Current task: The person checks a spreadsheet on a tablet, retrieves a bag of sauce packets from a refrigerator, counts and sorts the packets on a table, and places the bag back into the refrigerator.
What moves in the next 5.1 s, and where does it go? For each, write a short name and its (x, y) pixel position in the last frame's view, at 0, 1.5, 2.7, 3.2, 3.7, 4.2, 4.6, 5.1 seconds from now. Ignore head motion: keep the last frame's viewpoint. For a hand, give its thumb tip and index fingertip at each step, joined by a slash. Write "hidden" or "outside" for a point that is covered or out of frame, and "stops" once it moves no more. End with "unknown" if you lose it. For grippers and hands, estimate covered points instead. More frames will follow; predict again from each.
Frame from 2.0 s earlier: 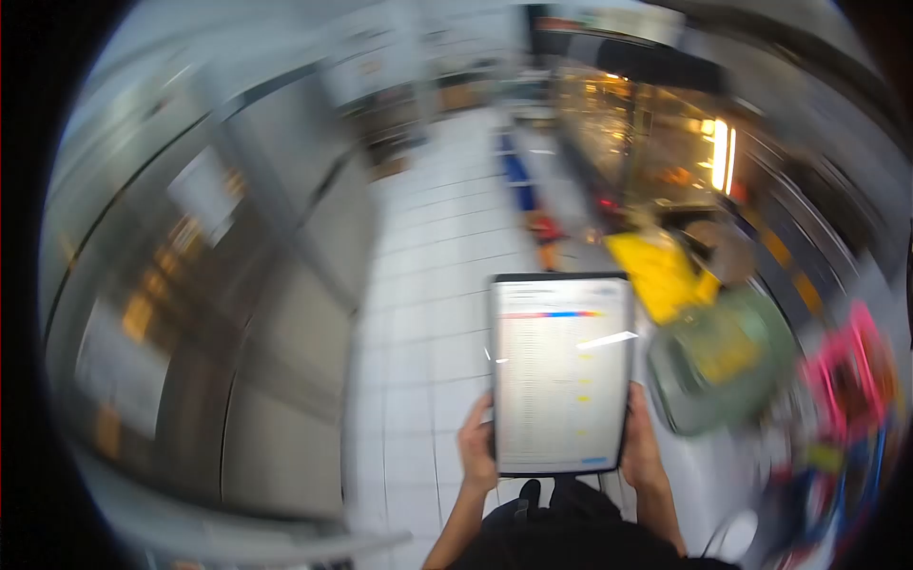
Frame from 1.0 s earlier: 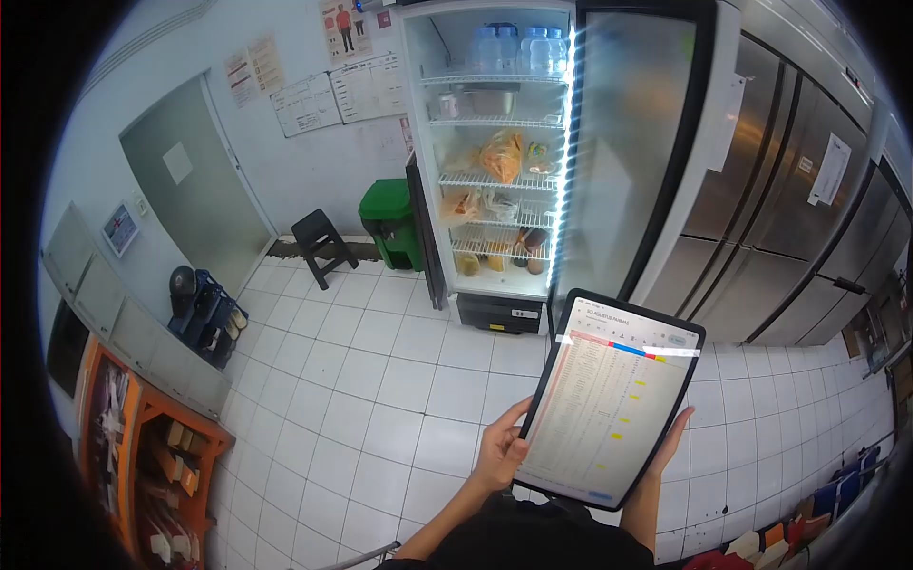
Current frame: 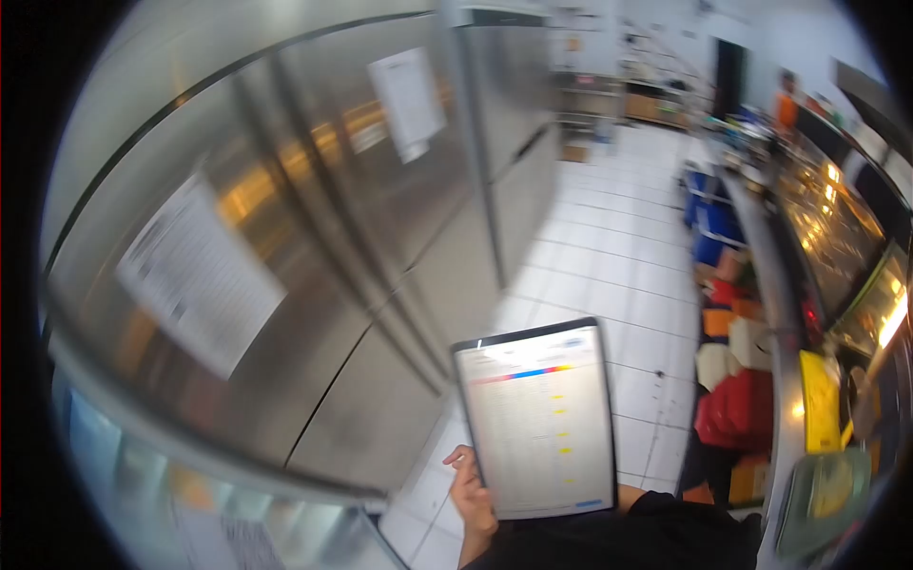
black tablet: (538, 425) (629, 94) (635, 75) stops
left hand: (483, 488)/(473, 444) (600, 93)/(604, 102) (611, 72)/(616, 80) (610, 72)/(617, 80) (608, 72)/(616, 79) stops
right hand: (547, 401)/(500, 404) (647, 97)/(656, 101) (641, 81)/(658, 80) (635, 86)/(655, 79) (637, 84)/(658, 77) (630, 87)/(651, 76) (633, 83)/(654, 76) (643, 83)/(662, 81)

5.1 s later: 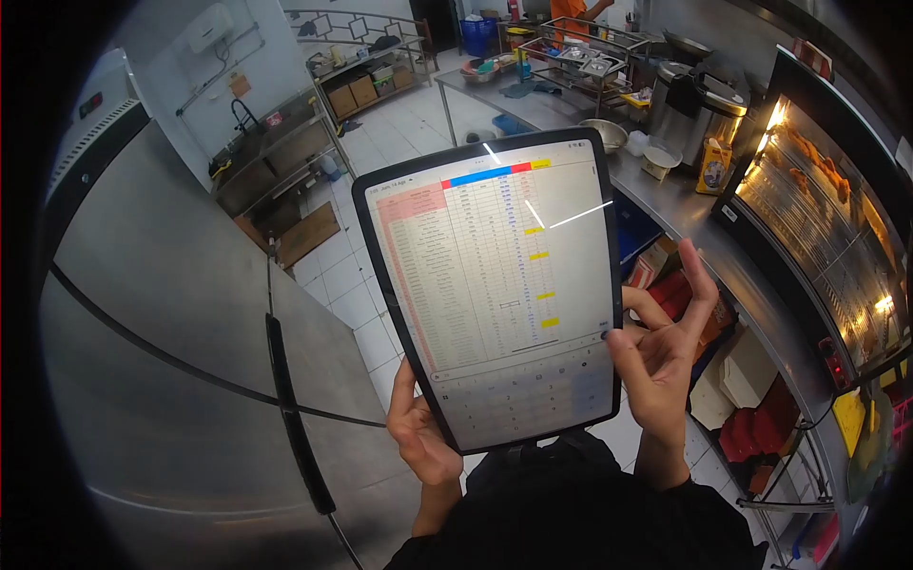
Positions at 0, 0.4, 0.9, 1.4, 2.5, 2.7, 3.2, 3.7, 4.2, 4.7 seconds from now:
black tablet: (496, 291) (504, 306) (499, 311) (503, 304) (639, 310) (681, 306) (793, 326) (853, 394) (880, 430) hidden
left hand: (398, 426)/(407, 345) (410, 440)/(419, 353) (410, 446)/(417, 358) (405, 433)/(419, 348) (552, 363)/(558, 317) (611, 357)/(598, 310) (753, 348)/(741, 314) (844, 364)/(831, 354) (881, 387)/(874, 396) unknown
right hand: (618, 331)/(685, 251) (600, 331)/(692, 229) (580, 337)/(675, 232) (596, 338)/(667, 232) unknown

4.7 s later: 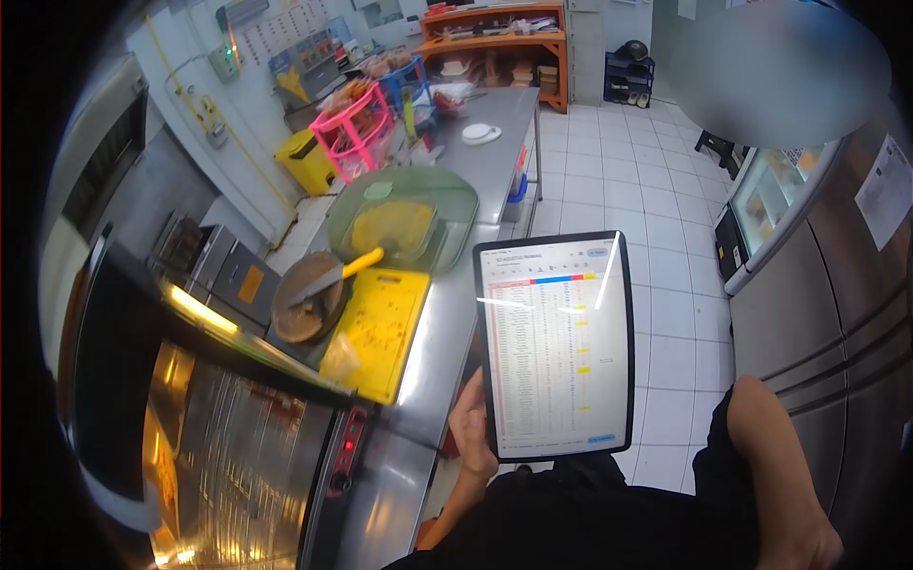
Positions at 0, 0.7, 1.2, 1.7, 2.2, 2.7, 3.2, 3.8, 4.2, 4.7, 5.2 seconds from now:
black tablet: (555, 348) (626, 139) (615, 73) (654, 67) (652, 67) (575, 86) (538, 77) (610, 41) (683, 61) (715, 54) (743, 74)
white round kitchen scale: (481, 134) (481, 134) (481, 134) (481, 134) (481, 134) (481, 134) (490, 137) (710, 112) (763, 107) (743, 98) (713, 117)
glass refrigerator door: (773, 202) (773, 202) (773, 202) (773, 202) (773, 202) (773, 202) (773, 202) (773, 202) (804, 130) (796, 126) (797, 171)
left hand: (475, 413)/(487, 363) (592, 149)/(584, 150) (592, 69)/(593, 76) (623, 59)/(629, 69) (632, 50)/(628, 51) (597, 66)/(581, 73) (557, 75)/(543, 84) (615, 46)/(607, 46) (666, 53)/(668, 56) (697, 43)/(705, 47) (727, 60)/(737, 68)

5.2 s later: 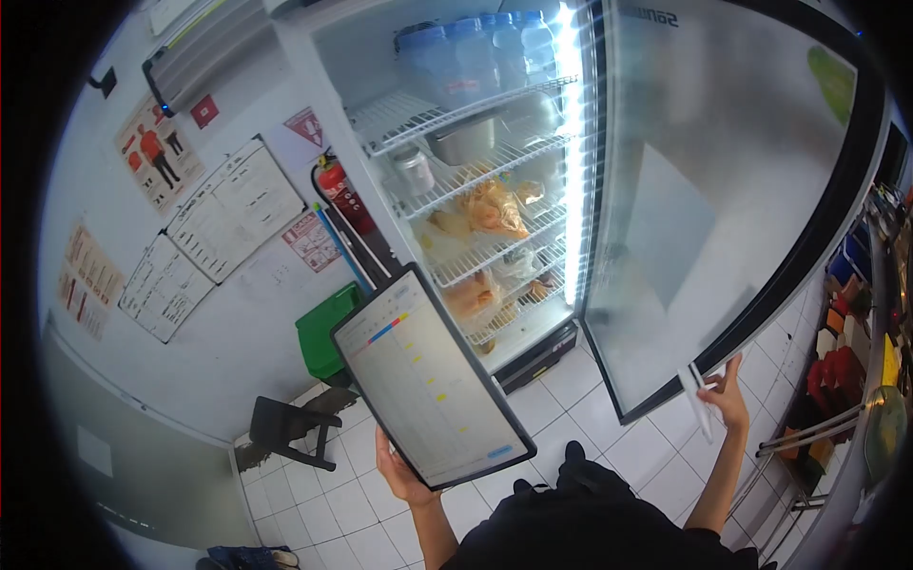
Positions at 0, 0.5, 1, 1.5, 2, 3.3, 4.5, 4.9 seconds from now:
black tablet: (428, 380) (447, 307) (378, 299) (363, 314) (373, 326) stops
white round kitchen scale: (699, 400) (726, 348) (579, 265) (546, 206) (539, 204) stops
glass refrigerator door: (699, 221) (721, 213) (707, 206) stops
left hand: (375, 453)/(382, 411) (409, 377)/(415, 336) (362, 357)/(361, 320) (372, 358)/(346, 347) (413, 366)/(376, 365) (393, 374)/(368, 367) (382, 387)/(368, 367) (381, 389)/(363, 367)
right hand: (697, 397)/(737, 350) (735, 334)/(765, 323) (572, 250)/(585, 233) (528, 196)/(534, 175) (526, 202)/(518, 186) (536, 213)/(538, 183) (548, 196)/(539, 184) (549, 197)/(545, 182)

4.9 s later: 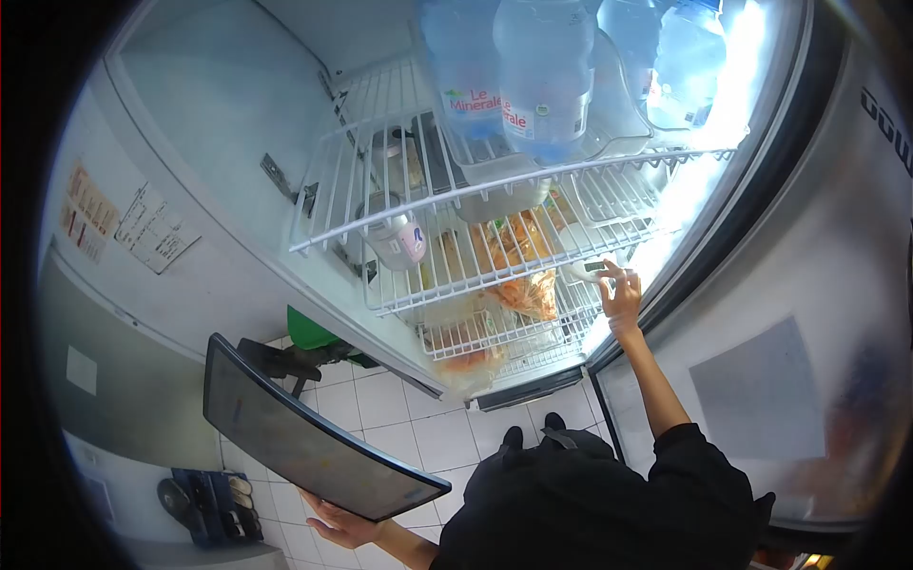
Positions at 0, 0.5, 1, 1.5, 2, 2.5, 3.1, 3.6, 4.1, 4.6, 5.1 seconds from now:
black tablet: (314, 439) (446, 371) hidden hidden hidden hidden hidden hidden hidden hidden hidden
left hand: (309, 520)/(297, 478) (408, 428)/(376, 396) outside outside (609, 537)/(600, 524) (520, 423)/(519, 414) (483, 348)/(478, 345) (478, 380)/(482, 378) (480, 395)/(475, 394) (607, 347)/(603, 334) (652, 369)/(652, 358)
right hand: (603, 280)/(606, 261) (635, 449)/(591, 407) outside outside outside outside (595, 434)/(594, 425) (594, 412)/(591, 405) (545, 388)/(535, 366) (597, 401)/(594, 388) (608, 424)/(605, 415)

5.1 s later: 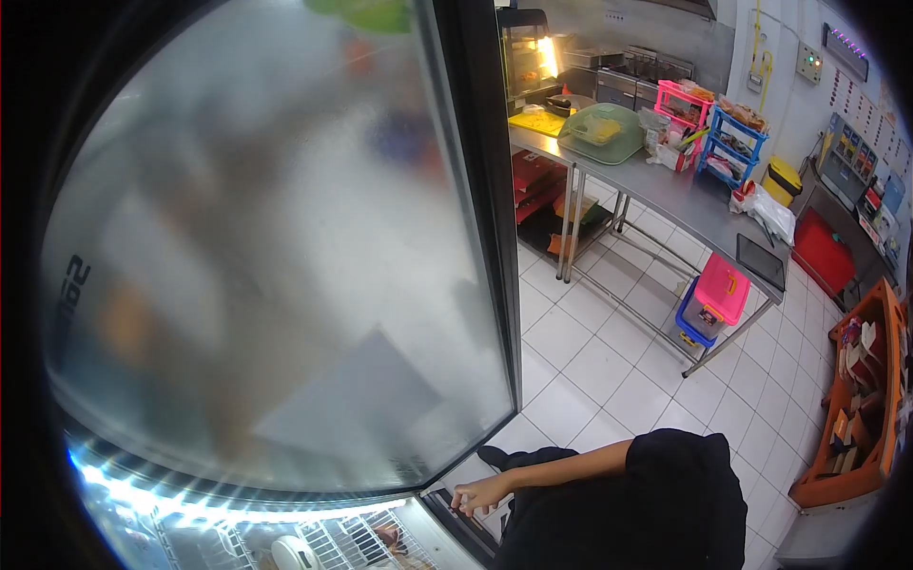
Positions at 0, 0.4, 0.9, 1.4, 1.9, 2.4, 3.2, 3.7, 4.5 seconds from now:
left hand: (381, 493)/(373, 487) (370, 524)/(363, 519) outside outside outside outside outside outside outside
right hand: (459, 510)/(453, 506) (457, 512)/(451, 508) (426, 536)/(423, 535) outside outside outside outside/(361, 567) outside outside

